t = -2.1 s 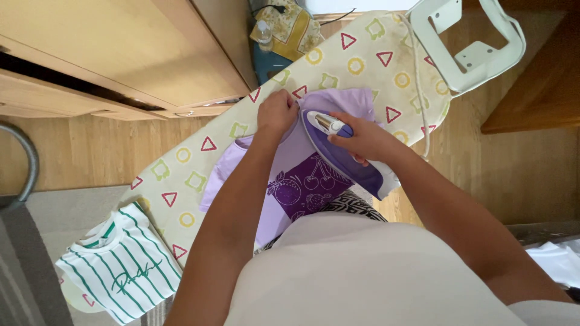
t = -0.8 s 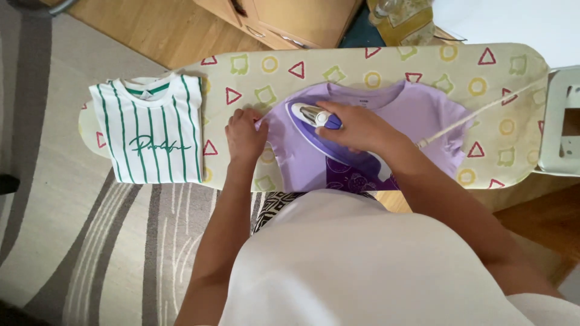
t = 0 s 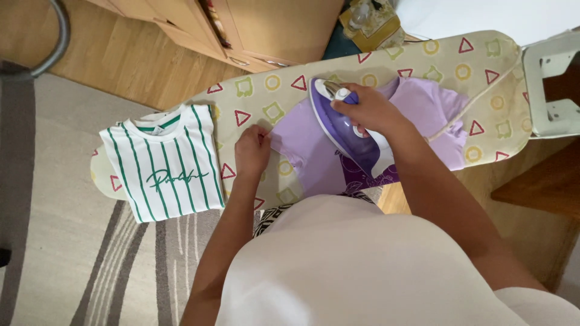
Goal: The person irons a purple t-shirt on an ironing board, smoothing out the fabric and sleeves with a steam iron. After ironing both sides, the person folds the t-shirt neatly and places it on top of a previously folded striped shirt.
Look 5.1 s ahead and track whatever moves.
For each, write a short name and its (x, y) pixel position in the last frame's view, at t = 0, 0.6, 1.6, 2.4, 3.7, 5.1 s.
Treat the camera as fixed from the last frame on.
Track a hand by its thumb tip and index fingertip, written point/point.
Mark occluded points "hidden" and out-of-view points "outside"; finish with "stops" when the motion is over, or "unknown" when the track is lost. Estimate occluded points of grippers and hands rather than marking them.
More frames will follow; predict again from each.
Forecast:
purple and white steam iron: (352, 129) (435, 168) (529, 109) (554, 80) (493, 138) (541, 96)
purple t-shirt: (367, 136) (361, 139) (373, 134) (369, 137) (377, 136) (381, 131)
left hand: (268, 138)/(265, 136) (272, 130)/(267, 124) (440, 120)/(446, 113) (459, 96)/(455, 98) (431, 85)/(419, 85) (370, 89)/(376, 72)
right hand: (334, 104)/(340, 88) (432, 147)/(441, 135) (534, 82)/(532, 85) (557, 50)/(573, 63) (493, 117)/(492, 112) (548, 66)/(564, 63)

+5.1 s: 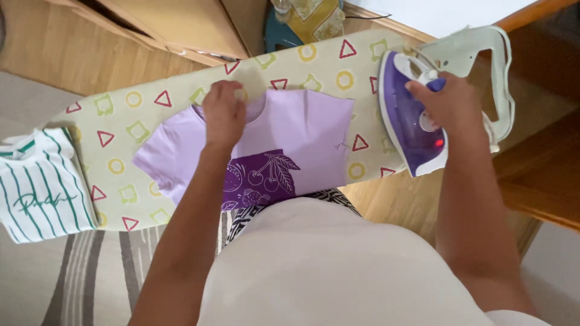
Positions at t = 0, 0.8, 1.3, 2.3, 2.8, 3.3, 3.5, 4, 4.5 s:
purple and white steam iron: (417, 113) (433, 119) stops
purple t-shirt: (254, 149) (285, 164) (249, 288) (231, 320) (177, 253) (218, 109) (242, 140) (234, 134) (197, 78)
left hand: (237, 105)/(240, 87) (249, 202)/(240, 198) (196, 325)/(211, 308) outside outside (95, 24)/(76, 19) (153, 127)/(123, 110) (144, 177)/(151, 178) (46, 111)/(51, 116)
right hand: (413, 84)/(441, 76) (253, 191)/(254, 175) outside/(233, 324) (336, 277)/(338, 266) (361, 140)/(361, 142) outside (314, 77)/(320, 66) (330, 120)/(334, 122) (361, 32)/(365, 33)

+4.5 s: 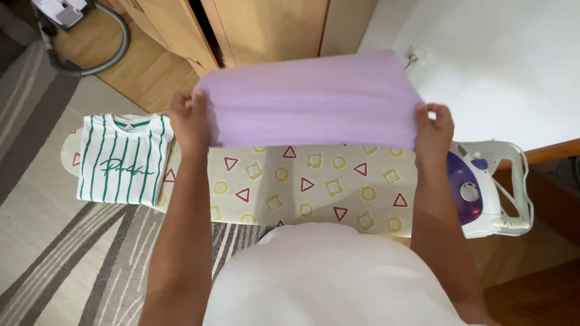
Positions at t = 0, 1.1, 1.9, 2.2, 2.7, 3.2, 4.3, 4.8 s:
purple and white steam iron: (469, 190) (466, 191) (290, 195) (289, 140) (281, 169) (312, 155) (355, 178) (426, 148)
purple t-shirt: (308, 101) (301, 173) (306, 168) (303, 176) (307, 169) (308, 174) stops
left hand: (199, 92)/(196, 97) (227, 220)/(212, 217) (224, 229)/(210, 210) (222, 228)/(208, 208) (220, 234)/(210, 206) (214, 227)/(213, 206) (285, 185)/(275, 163) (274, 186)/(269, 168)
right hand: (424, 107)/(425, 109) (474, 172)/(486, 177) (272, 211)/(267, 189) (266, 135)/(276, 119) (258, 175)/(258, 156) (293, 153)/(297, 135) (342, 175)/(350, 159) (415, 126)/(441, 130)

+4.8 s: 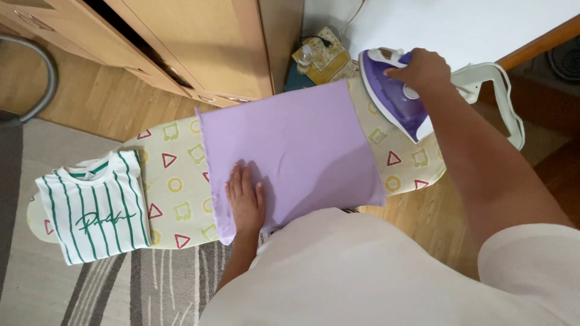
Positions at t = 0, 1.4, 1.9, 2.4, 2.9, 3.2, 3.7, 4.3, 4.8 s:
purple and white steam iron: (401, 92) (421, 85) (421, 85) (421, 85) (417, 88) (359, 166) (277, 183) (304, 184) (332, 146)
purple t-shirt: (290, 158) (296, 191) (288, 163) (290, 158) (292, 158) (292, 160) (302, 157) (285, 160) (285, 160)
left hand: (258, 184)/(247, 166) (232, 267)/(228, 263) (215, 260)/(212, 254) (211, 172)/(197, 172) (212, 147)/(204, 147) (205, 145)/(199, 146) (211, 140)/(202, 140) (259, 161)/(256, 138) (273, 168)/(261, 140)
right hand: (383, 73)/(411, 68) (392, 239)/(399, 242) (410, 226)/(418, 224) (457, 80)/(473, 77) (412, 64)/(422, 74) (354, 171)/(360, 145) (252, 183)/(264, 164) (289, 176)/(311, 167) (324, 131)/(346, 129)

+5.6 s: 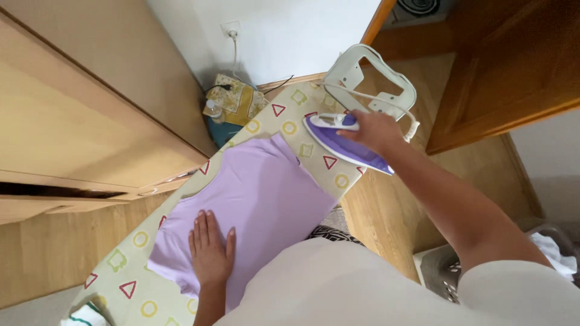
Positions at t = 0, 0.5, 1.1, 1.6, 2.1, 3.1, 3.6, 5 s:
purple and white steam iron: (350, 141) (367, 96) (379, 112) stops
purple t-shirt: (245, 213) (245, 213) (246, 218) (272, 203) (204, 209) (196, 197) (160, 161) (244, 220)
left hand: (232, 232)/(208, 213) (244, 185)/(237, 167) (183, 227)/(162, 224) (186, 225)/(180, 233) outside (43, 298)/(59, 297) outside outside/(175, 325)
right hand: (337, 134)/(350, 118) (356, 86)/(364, 63) (307, 172)/(311, 164) (323, 131)/(325, 130) unknown

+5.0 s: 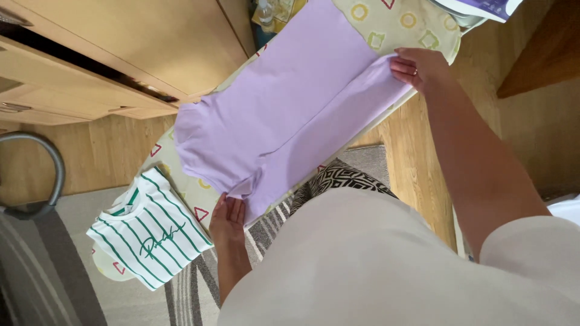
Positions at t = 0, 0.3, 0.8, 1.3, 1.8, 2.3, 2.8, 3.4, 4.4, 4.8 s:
purple t-shirt: (295, 113) (291, 117) (285, 115) (285, 115) (282, 116) (291, 112) (288, 101) (304, 121) (297, 130) (300, 125)
left hand: (223, 204)/(227, 197) (245, 208)/(230, 203) (228, 208)/(228, 211) (230, 207)/(226, 207) (215, 195)/(202, 193) (190, 130)/(185, 135) (177, 138)/(170, 134) (223, 189)/(225, 184) (204, 176)/(198, 183) (203, 177)/(197, 184)
right hand: (398, 53)/(396, 54) (407, 66)/(409, 56) (394, 70)/(403, 60) (308, 161)/(297, 140) (381, 69)/(390, 43) (340, 13)/outside (346, 2)/outside (382, 38)/(369, 36) (338, 74)/(344, 46) (288, 126)/(285, 96)

